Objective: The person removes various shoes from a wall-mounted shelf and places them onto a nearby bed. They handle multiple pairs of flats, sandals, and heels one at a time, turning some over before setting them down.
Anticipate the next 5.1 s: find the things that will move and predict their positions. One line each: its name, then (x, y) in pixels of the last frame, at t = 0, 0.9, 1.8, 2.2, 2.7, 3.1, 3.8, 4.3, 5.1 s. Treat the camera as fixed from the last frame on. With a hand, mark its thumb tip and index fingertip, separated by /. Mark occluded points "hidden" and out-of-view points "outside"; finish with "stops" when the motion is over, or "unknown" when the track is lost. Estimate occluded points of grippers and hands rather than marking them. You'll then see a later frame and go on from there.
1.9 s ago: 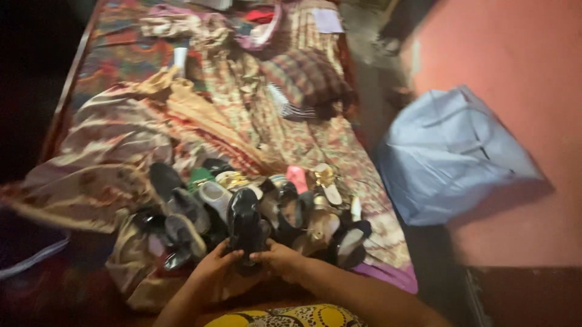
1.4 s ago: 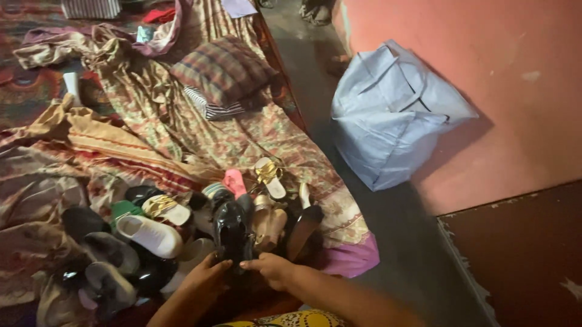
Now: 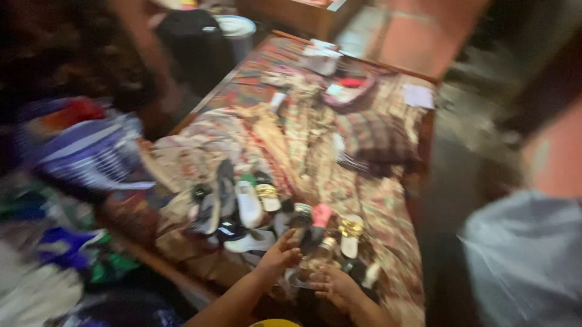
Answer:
left hand: (296, 250)/(294, 230) outside outside outside outside outside outside outside outside
right hand: (322, 264)/(315, 267) (133, 219)/(120, 221) outside outside outside outside outside outside outside

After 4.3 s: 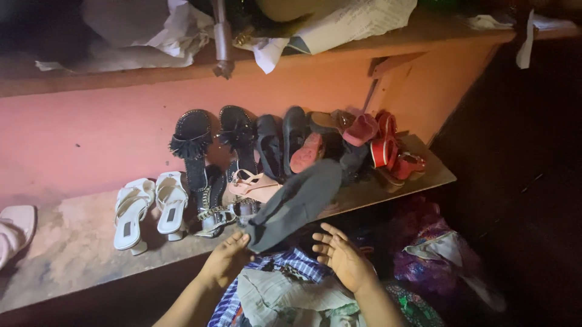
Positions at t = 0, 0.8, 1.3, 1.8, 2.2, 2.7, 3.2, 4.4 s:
dark grey flip-flop: (296, 205) (281, 244) (245, 265) (237, 326) outside outside hidden outside
left hand: (246, 236)/(254, 233) (216, 263)/(230, 251) (184, 262)/(203, 249) (205, 324)/(232, 316) outside outside outside outside
right hand: (338, 238)/(324, 226) (301, 265)/(302, 261) (250, 297)/(257, 297) outside outside outside unknown

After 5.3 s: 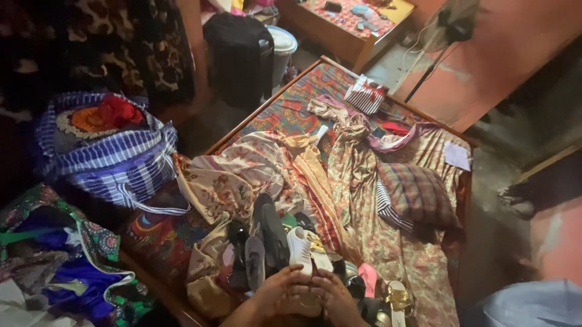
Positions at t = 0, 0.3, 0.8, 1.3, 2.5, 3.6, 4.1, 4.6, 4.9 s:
left hand: (295, 273)/(303, 268) (293, 269)/(302, 262) (263, 281)/(273, 262) outside unknown
right hand: (324, 287)/(318, 273) (337, 280)/(332, 271) (321, 271)/(310, 261) (224, 293)/(203, 287) outside unknown

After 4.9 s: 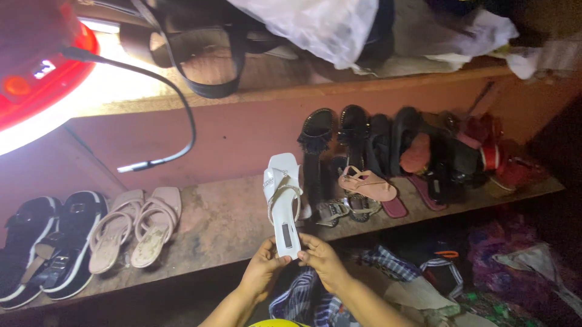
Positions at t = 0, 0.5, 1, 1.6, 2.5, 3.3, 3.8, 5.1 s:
white heeled sandal: (284, 205) (361, 233) (390, 252) (381, 290) outside outside outside outside
left hand: (288, 258)/(287, 240) (362, 296)/(360, 274) (375, 312)/(379, 290) outside/(353, 313) outside outside outside outside
right hand: (300, 255)/(295, 237) (370, 281)/(369, 271) (381, 293)/(382, 285) (370, 314)/(372, 302) outside outside outside outside

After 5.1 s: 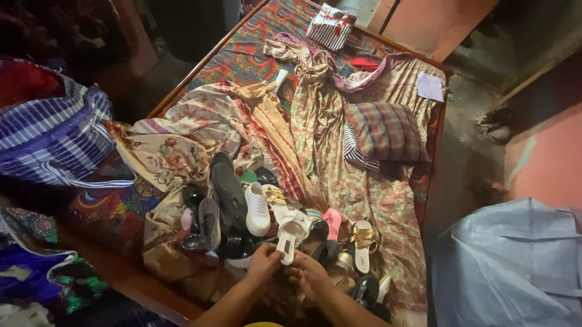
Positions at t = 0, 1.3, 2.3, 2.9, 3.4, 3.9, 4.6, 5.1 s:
white heeled sandal: (291, 233) (244, 187) stops
left hand: (282, 253)/(281, 249) (195, 253)/(199, 240) outside outside unknown
right hand: (296, 258)/(287, 249) (239, 234)/(230, 238) outside outside outside outside unknown

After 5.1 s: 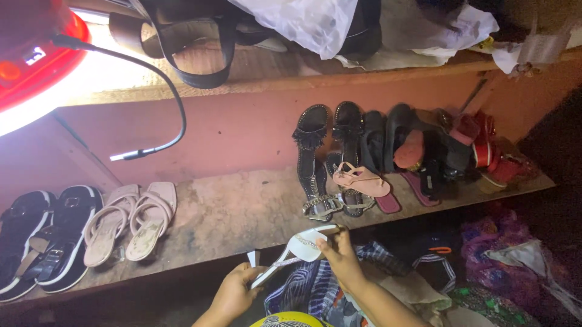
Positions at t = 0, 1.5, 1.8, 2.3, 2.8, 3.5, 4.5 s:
white heeled sandal: (293, 254) (300, 257) (305, 266) (319, 296) outside outside outside
left hand: (259, 290)/(268, 269) (253, 275)/(268, 257) (256, 275)/(270, 261) (269, 293)/(288, 282) (291, 325)/(309, 317) outside outside
right hand: (319, 242)/(326, 226) (331, 256)/(334, 246) (331, 267)/(339, 259) (341, 312)/(361, 306) outside outside outside

